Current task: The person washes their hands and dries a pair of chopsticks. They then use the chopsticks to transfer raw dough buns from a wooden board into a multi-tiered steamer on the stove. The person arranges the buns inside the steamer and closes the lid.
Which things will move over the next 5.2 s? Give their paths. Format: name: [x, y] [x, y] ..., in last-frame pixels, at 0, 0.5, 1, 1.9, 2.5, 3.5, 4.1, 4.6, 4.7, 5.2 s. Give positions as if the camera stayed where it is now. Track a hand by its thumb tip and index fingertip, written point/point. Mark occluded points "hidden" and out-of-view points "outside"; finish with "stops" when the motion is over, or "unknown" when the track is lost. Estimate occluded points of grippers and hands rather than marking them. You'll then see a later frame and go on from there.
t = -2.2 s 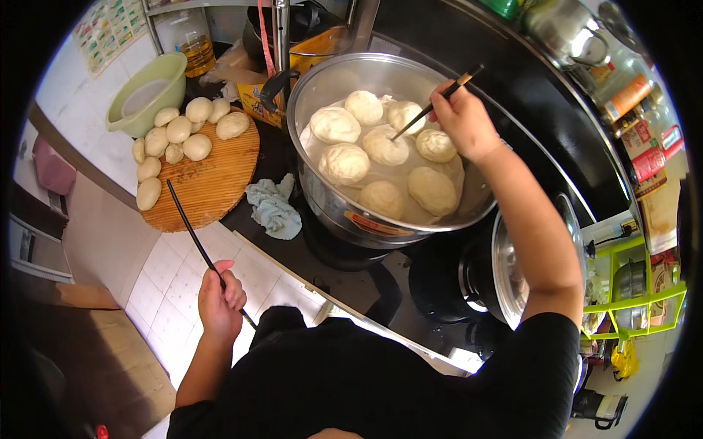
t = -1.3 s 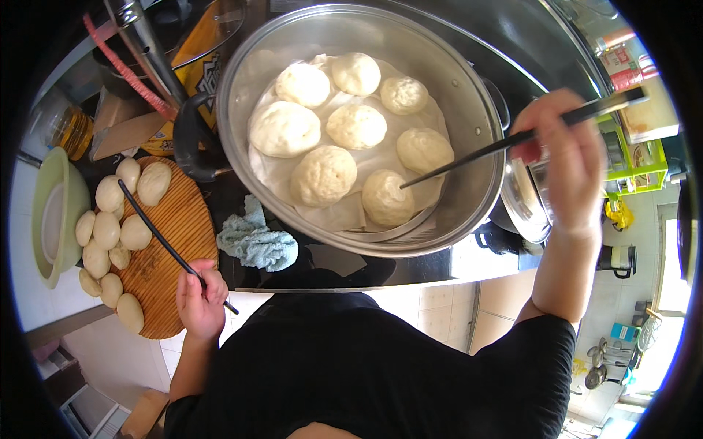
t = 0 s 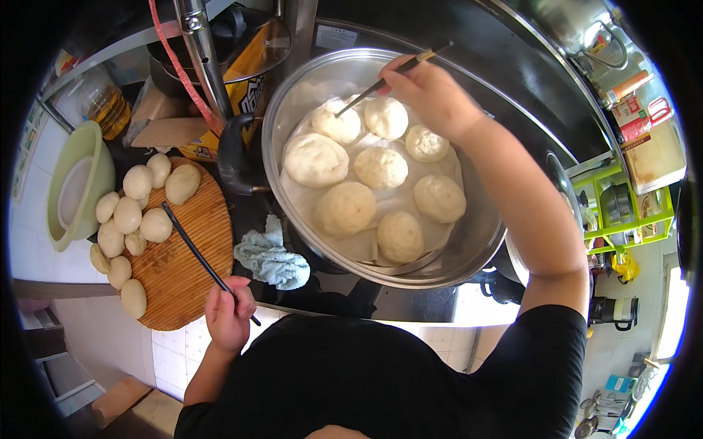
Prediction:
black chopstick with gold band: [393, 75] [488, 209] [237, 297] [540, 269] [596, 176] [508, 173] [465, 170] [444, 175] [523, 146] [546, 134]
black chopstick: hidden [209, 262] [270, 306] [542, 269] [600, 176] [510, 172] [465, 168] [444, 174] [524, 145] [548, 133]
right hand: [400, 67]/[400, 75] [545, 269]/[536, 267] [349, 368]/[326, 361] [514, 302]/[516, 274] [583, 233]/[583, 207] [511, 196]/[508, 184] [519, 183]/[517, 174] [508, 182]/[509, 174] [522, 166]/[523, 160] [541, 166]/[541, 163]

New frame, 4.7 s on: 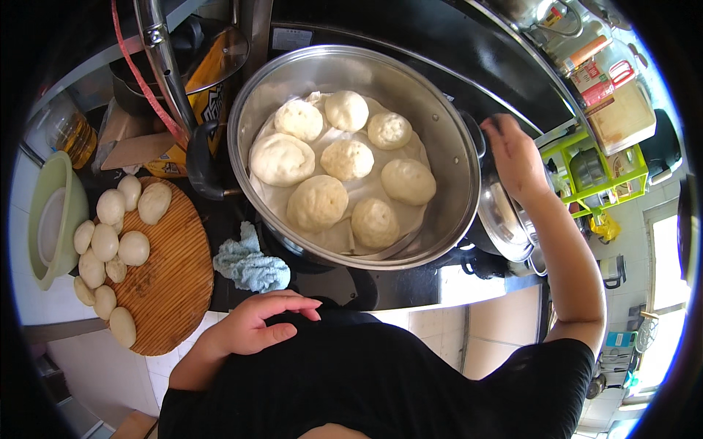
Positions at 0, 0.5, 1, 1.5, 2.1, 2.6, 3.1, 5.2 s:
black chopstick with gold band: [485, 123] [507, 109] [520, 143] [519, 139] [469, 131] [267, 325] [353, 334] [527, 274]
black chopstick: [487, 122] [509, 108] [522, 142] [522, 138] [471, 129] [267, 320] [363, 320] [529, 272]
left hand: [299, 335]/[318, 305] [299, 334]/[319, 307] [294, 338]/[315, 312] [294, 339]/[315, 315] [290, 340]/[309, 310] [266, 337]/[307, 322] [299, 332]/[350, 309] unknown
right hand: [486, 142]/[487, 136] [506, 140]/[506, 137] [529, 179]/[520, 167] [522, 158]/[523, 154] [489, 189]/[486, 185] [384, 365]/[352, 325] [493, 392]/[456, 364] [531, 249]/[512, 251]

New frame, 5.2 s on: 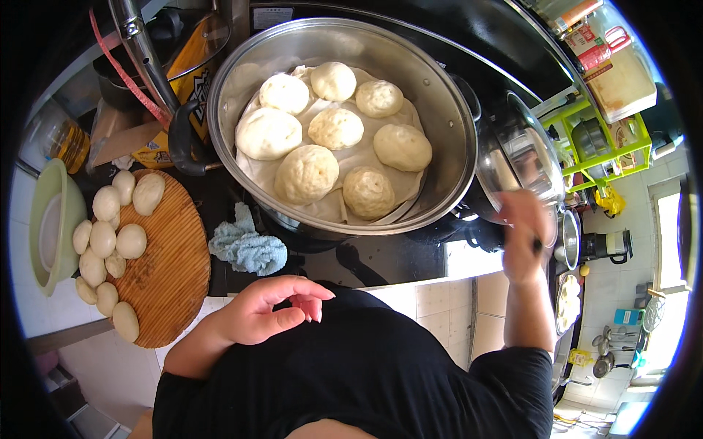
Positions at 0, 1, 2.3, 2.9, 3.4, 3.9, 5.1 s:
black chopstick with gold band: [532, 235] [397, 150] [351, 102] [347, 110] [376, 108] [355, 85] [357, 160]
black chopstick: [534, 233] [405, 145] [358, 96] [355, 101] [379, 101] [358, 74] [365, 150]
right hand: [534, 207]/[514, 210] [463, 169]/[453, 164] [400, 102]/[392, 103] [409, 170]/[399, 165] [412, 97]/[400, 110] [386, 73]/[382, 80] [405, 194]/[399, 186]

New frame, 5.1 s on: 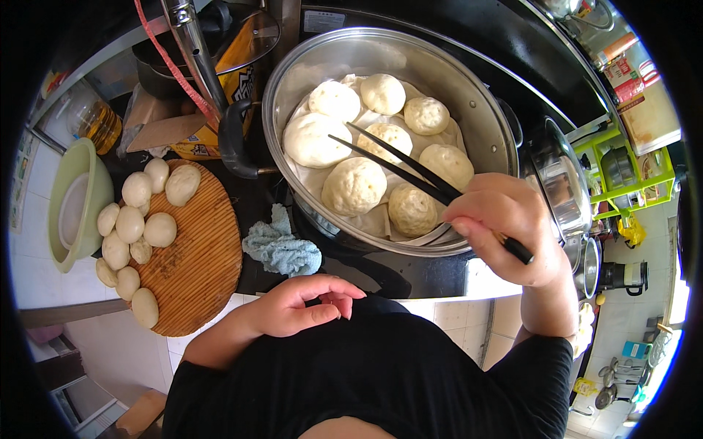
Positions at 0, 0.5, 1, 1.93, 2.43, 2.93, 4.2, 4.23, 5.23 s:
black chopstick with gold band: [423, 187] [406, 174] [423, 174] [407, 182] [410, 186] [423, 202] [496, 152] [496, 152] [496, 139]
black chopstick: [432, 178] [412, 163] [430, 165] [413, 173] [418, 176] [431, 194] [502, 149] [502, 148] [502, 137]
right hand: [463, 223]/[461, 217] [440, 200]/[439, 193] [461, 195]/[458, 192] [426, 225]/[425, 215] [429, 228]/[438, 216] [454, 247]/[464, 234] [515, 174]/[513, 169] [516, 171]/[512, 169] [520, 157]/[512, 157]

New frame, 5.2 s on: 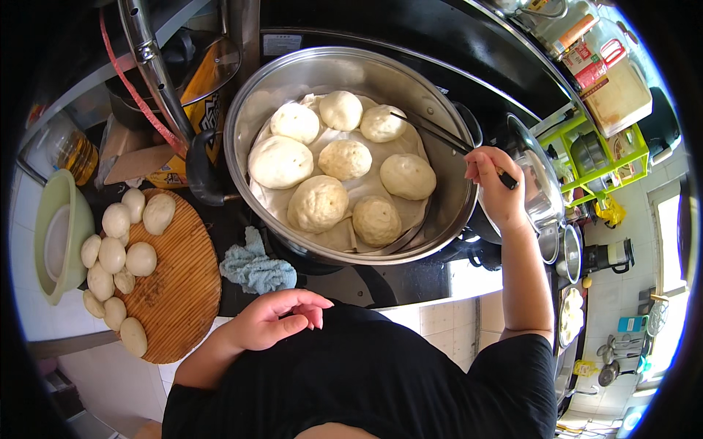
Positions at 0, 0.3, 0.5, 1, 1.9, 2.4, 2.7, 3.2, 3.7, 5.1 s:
black chopstick with gold band: [451, 143] [455, 146] [461, 150] [453, 147] [451, 128] [457, 104] [452, 95] [437, 72] [392, 70] [465, 137]
black chopstick: [457, 139] [459, 143] [464, 147] [458, 144] [456, 124] [456, 93] [451, 86] [435, 68] [394, 70] [468, 133]
right hand: [477, 157]/[469, 158] [483, 160]/[473, 164] [489, 165]/[480, 169] [474, 162]/[468, 161] [467, 133]/[462, 137] [484, 75]/[472, 91] [481, 60]/[468, 79] [455, 27]/[453, 49] [384, 33]/[395, 54] [522, 145]/[501, 147]

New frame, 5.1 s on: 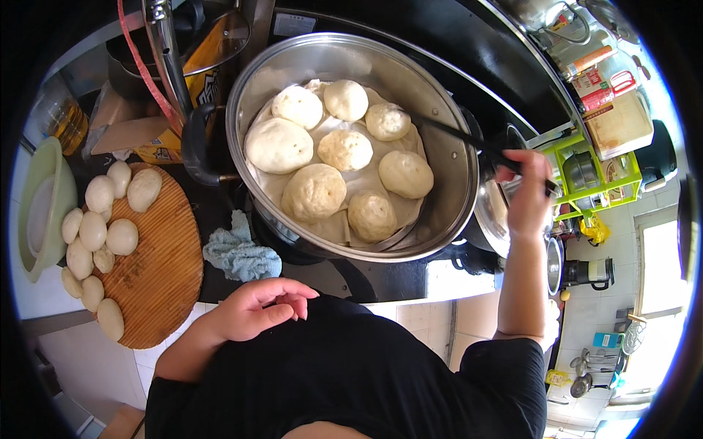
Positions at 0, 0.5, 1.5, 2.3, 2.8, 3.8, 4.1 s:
black chopstick with gold band: [475, 144] [476, 202] [480, 146] [551, 187] [493, 191] [471, 262] [438, 271]
black chopstick: [478, 140] [480, 198] [483, 144] [554, 185] [495, 187] [482, 250] [458, 254]
right hand: [530, 160]/[509, 159] [531, 219]/[514, 218] [510, 105]/[501, 132] [562, 205]/[542, 197] [575, 223]/[545, 223] [501, 285]/[514, 278] [464, 297]/[480, 280]

